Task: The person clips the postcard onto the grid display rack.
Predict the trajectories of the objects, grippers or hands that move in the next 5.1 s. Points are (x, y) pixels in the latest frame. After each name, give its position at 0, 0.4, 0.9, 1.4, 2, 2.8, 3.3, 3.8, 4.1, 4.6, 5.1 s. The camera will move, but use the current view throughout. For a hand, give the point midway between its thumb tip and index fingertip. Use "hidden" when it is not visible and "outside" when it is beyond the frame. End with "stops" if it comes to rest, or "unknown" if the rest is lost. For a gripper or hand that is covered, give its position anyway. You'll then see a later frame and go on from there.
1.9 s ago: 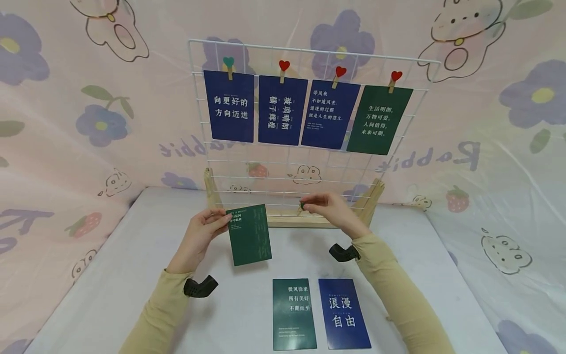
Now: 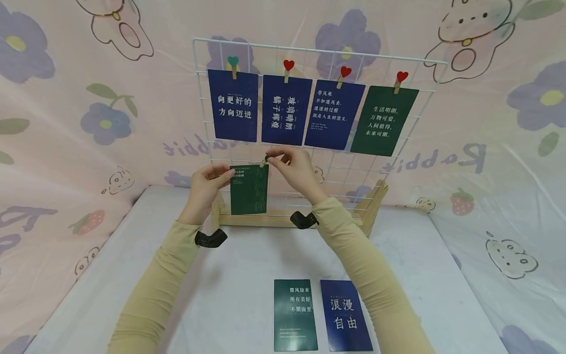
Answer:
left hand: (234, 169) (236, 166) (235, 165) (237, 163) (237, 161) (232, 164) (237, 174) (250, 192) (260, 206) (272, 240) (271, 264)
right hand: (269, 156) (269, 152) (268, 152) (265, 153) (262, 154) (268, 157) (288, 169) (312, 192) (323, 205) (358, 223) (395, 241)

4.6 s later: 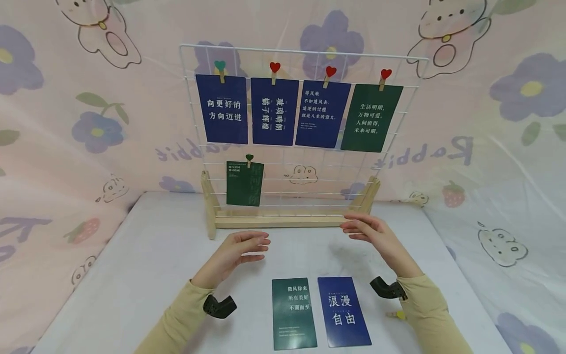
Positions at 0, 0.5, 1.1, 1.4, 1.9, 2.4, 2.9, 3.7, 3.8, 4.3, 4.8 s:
green postcard with three lines of white text: (294, 313) (294, 313) (294, 313) (294, 313) (294, 313) (294, 313) (295, 314) (293, 311) (292, 309) (286, 298) (279, 289)
wooden clip with white heart: (409, 314) (409, 314) (409, 314) (409, 314) (409, 314) (409, 314) (410, 312) (411, 312) (411, 313) (409, 309) (406, 291)
left hand: (267, 240) (267, 263) (269, 271) (270, 274) (274, 282) (277, 287) (275, 288) (273, 283) (272, 282) (265, 272) (261, 263)
right hand: (351, 219) (388, 236) (413, 258) (419, 275) (425, 299) (425, 307) (422, 309) (420, 313) (420, 314) (420, 309) (414, 293)

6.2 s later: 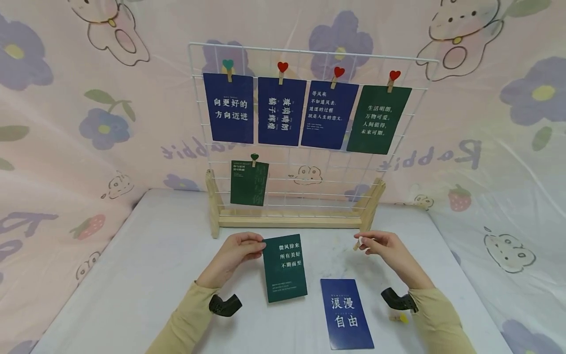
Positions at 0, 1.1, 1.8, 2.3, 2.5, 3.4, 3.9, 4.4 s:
green postcard with three lines of white text: (285, 267) (285, 230) (288, 208) (289, 197) (290, 195) (291, 186) stops
wooden clip with white heart: (358, 243) (330, 214) (318, 193) (310, 180) (309, 177) (304, 162) (302, 162) (298, 163)
left hand: (266, 245) (271, 210) (274, 189) (276, 179) (276, 176) (279, 166) stops
right hand: (362, 239) (335, 210) (323, 190) (316, 176) (315, 172) (310, 156) (307, 156) (303, 157)

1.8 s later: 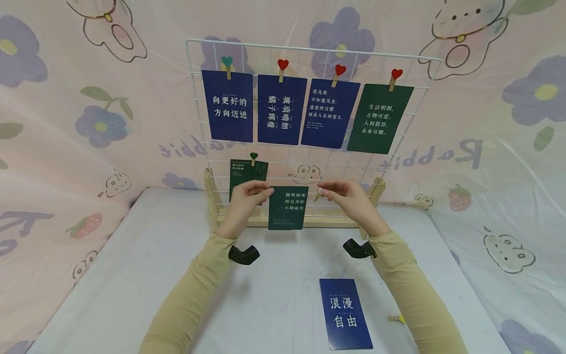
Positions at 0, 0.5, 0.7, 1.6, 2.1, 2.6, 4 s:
green postcard with three lines of white text: (287, 207) (289, 197) (290, 195) (290, 185) stops
wooden clip with white heart: (317, 193) (310, 180) (309, 176) (304, 162) (302, 162) (298, 163) (296, 162)
left hand: (273, 188) (275, 178) (276, 175) (278, 165) (279, 164) (279, 164) (276, 174)
right hand: (323, 190) (316, 175) (315, 171) (310, 156) (307, 156) (303, 156) (317, 172)

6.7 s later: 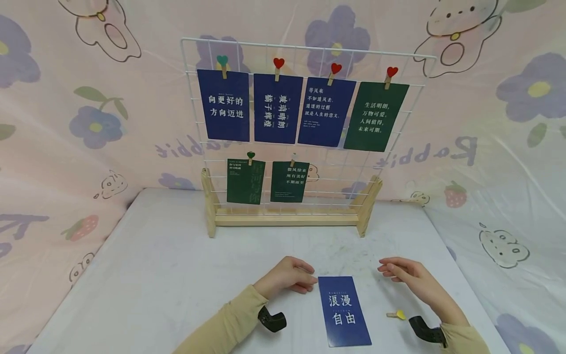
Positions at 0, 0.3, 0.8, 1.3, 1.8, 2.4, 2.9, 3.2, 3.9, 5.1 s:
blue postcard with four large characters: (344, 311) (344, 311) (344, 311) (344, 311) (344, 311) (331, 293) (324, 281) (322, 277) (317, 271) (304, 263)
wooden clip with yellow heart: (396, 315) (396, 315) (396, 315) (396, 315) (396, 315) (396, 315) (396, 315) (396, 314) (394, 314) (373, 270)
left hand: (318, 279) (321, 282) (323, 284) (324, 285) (323, 285) (312, 269) (306, 257) (303, 253) (297, 249) (284, 243)
right hand: (388, 265) (391, 269) (400, 279) (402, 284) (408, 289) (409, 298) (405, 308) (404, 311) (401, 316) (380, 271)

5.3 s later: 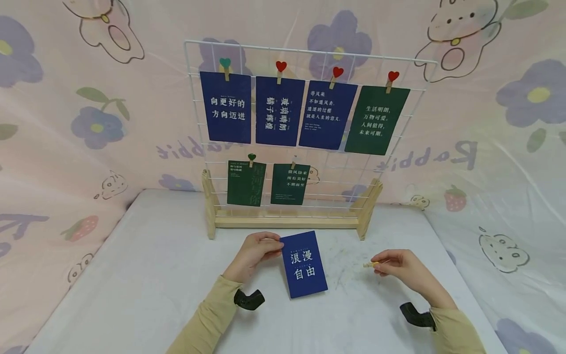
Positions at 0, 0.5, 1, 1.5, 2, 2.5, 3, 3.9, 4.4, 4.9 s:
blue postcard with four large characters: (303, 264) (305, 262) (309, 255) (314, 238) (321, 225) (321, 207) (323, 197) (327, 188) stops
wooden clip with yellow heart: (371, 265) (364, 245) (355, 239) (351, 225) (348, 206) (343, 194) (342, 179) (343, 166) stops
left hand: (283, 244) (286, 240) (290, 233) (298, 219) (309, 207) (310, 189) (316, 177) (320, 170) stops
right hand: (378, 265) (367, 242) (359, 237) (353, 221) (351, 202) (348, 189) (349, 173) (352, 162) (350, 161) (347, 161)

